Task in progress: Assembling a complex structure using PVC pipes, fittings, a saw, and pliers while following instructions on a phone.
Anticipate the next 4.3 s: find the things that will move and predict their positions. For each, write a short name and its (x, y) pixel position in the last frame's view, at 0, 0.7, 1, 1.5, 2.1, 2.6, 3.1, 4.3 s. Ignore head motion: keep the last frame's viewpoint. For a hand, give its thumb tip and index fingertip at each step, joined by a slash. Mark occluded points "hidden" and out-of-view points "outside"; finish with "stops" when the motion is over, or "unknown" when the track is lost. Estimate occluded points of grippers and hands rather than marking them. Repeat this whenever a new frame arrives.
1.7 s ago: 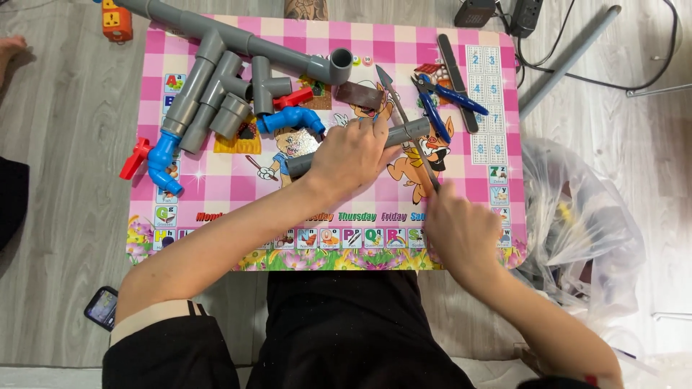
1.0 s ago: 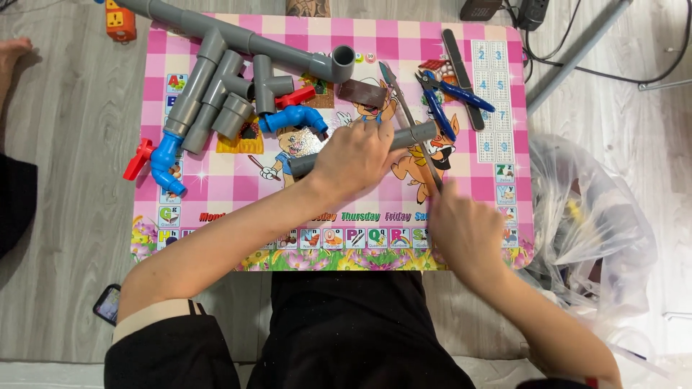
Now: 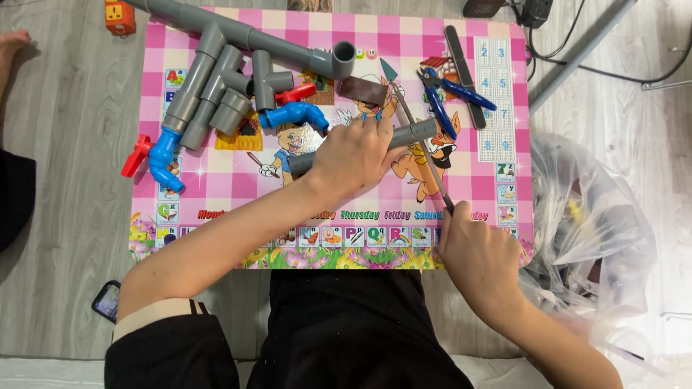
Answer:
small hand saw with black handle: (438, 182) (441, 183) (428, 153) (429, 156) (437, 172) (419, 137) (424, 145) (433, 168)
right hand: (449, 216)/(466, 232) (449, 215)/(467, 232) (438, 188)/(452, 207) (441, 188)/(458, 202) (447, 203)/(464, 219) (433, 170)/(448, 187) (434, 179)/(453, 195) (438, 196)/(452, 212)

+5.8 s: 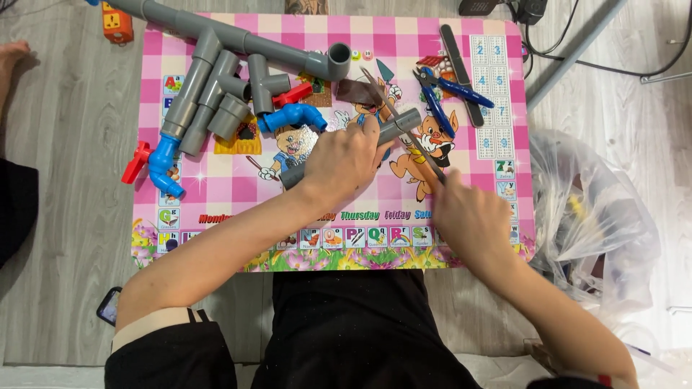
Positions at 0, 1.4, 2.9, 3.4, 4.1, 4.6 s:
short gray PVC pipe: (350, 149) (355, 132) (298, 109) (299, 112) (346, 150) (350, 150)
small hand saw with black handle: (426, 156) (415, 127) (443, 15) (441, 15) (437, 170) (430, 175)
left hand: (389, 138)/(364, 134) (392, 124)/(371, 107) (322, 97)/(332, 68) (334, 100)/(332, 72) (378, 147)/(369, 126) (381, 143)/(369, 127)
right hand: (440, 185)/(457, 199) (424, 165)/(437, 190) (451, 51)/(457, 70) (446, 53)/(458, 68) (456, 190)/(461, 200) (450, 208)/(457, 215)

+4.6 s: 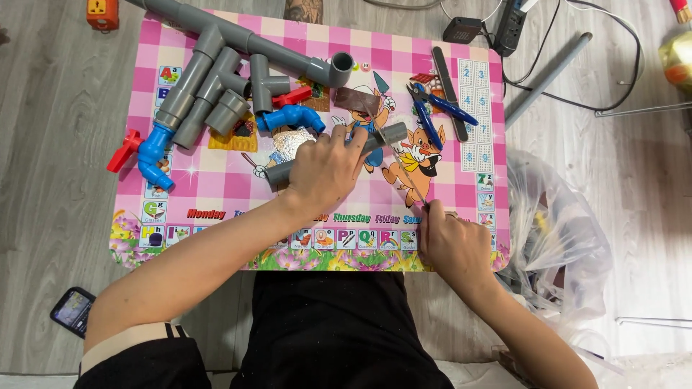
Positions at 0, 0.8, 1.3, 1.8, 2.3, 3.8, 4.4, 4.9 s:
short gray PVC pipe: (336, 155) (338, 151) (338, 149) (339, 148) (338, 145) (332, 144) (313, 125) (340, 144)
small hand saw with black handle: (411, 182) (407, 169) (409, 164) (397, 145) (412, 171) (397, 148) (405, 159) (406, 149)
left hand: (366, 149)/(355, 133) (376, 149)/(350, 136) (376, 143)/(351, 137) (374, 144)/(351, 138) (373, 140)/(349, 135) (368, 141)/(345, 128) (348, 111)/(320, 98) (368, 138)/(353, 128)
right hand: (429, 213)/(435, 221) (428, 210)/(430, 218) (432, 198)/(435, 208) (419, 179)/(418, 186) (437, 215)/(438, 220) (418, 190)/(423, 196) (422, 199)/(438, 205) (427, 194)/(432, 203)

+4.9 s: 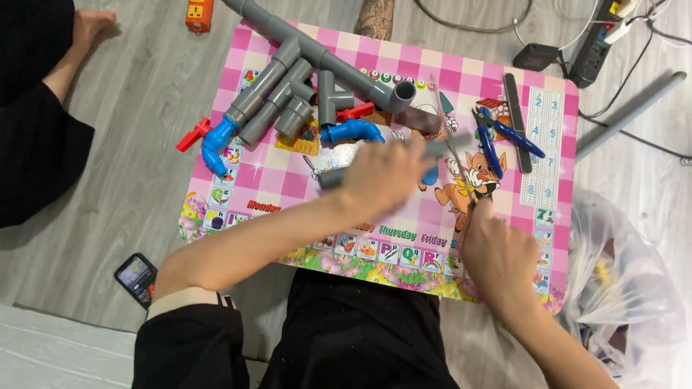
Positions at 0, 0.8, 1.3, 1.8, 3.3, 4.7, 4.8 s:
short gray PVC pipe: (395, 161) (394, 166) (397, 195) (377, 155) (384, 173) (382, 165) (381, 165)
small hand saw with black handle: (462, 173) (455, 168) (452, 166) (498, 156) (457, 125) (461, 132) (461, 132)
left hand: (424, 158)/(410, 146) (428, 164)/(402, 147) (445, 199)/(420, 180) (425, 158)/(396, 137) (406, 164)/(427, 161) (403, 171)/(421, 148) (396, 163)/(422, 148)
right hand: (479, 221)/(484, 231) (467, 210)/(479, 226) (465, 205)/(473, 214) (496, 174)/(513, 196) (486, 148)/(507, 138) (463, 363)/(482, 367) (458, 359)/(453, 347)

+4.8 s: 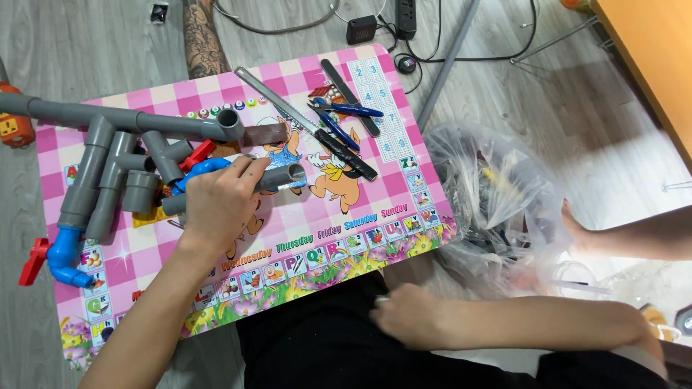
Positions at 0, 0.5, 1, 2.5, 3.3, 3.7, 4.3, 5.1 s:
short gray PVC pipe: (234, 189) (226, 195) (224, 187) (210, 174) (210, 170) (209, 171) (214, 173) (217, 173)
left hand: (250, 181)/(264, 157) (240, 189)/(257, 161) (246, 178)/(256, 158) (243, 163)/(230, 140) (240, 157)/(228, 134) (241, 161)/(222, 136) (244, 163)/(230, 143) (252, 161)/(242, 140)
right hand: (398, 325)/(391, 317) (398, 310)/(407, 299) (360, 193)/(362, 202) (269, 143)/(267, 119) (265, 136)/(251, 119) (462, 144)/(461, 139) (538, 206)/(529, 241) (308, 124)/(307, 108)

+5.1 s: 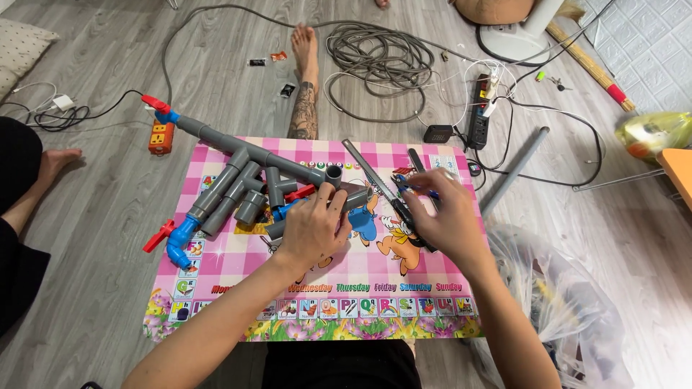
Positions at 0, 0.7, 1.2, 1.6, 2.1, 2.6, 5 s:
left hand: (347, 211)/(345, 193) (338, 207)/(335, 188) (340, 205)/(337, 184) (337, 207)/(333, 186) (341, 205)/(339, 188) (341, 210)/(339, 193) (353, 220)/(353, 205)
right hand: (407, 192)/(409, 181) (446, 181)/(466, 158) (591, 281)/(586, 311) (430, 203)/(434, 187) (603, 346)/(605, 347) outside unknown

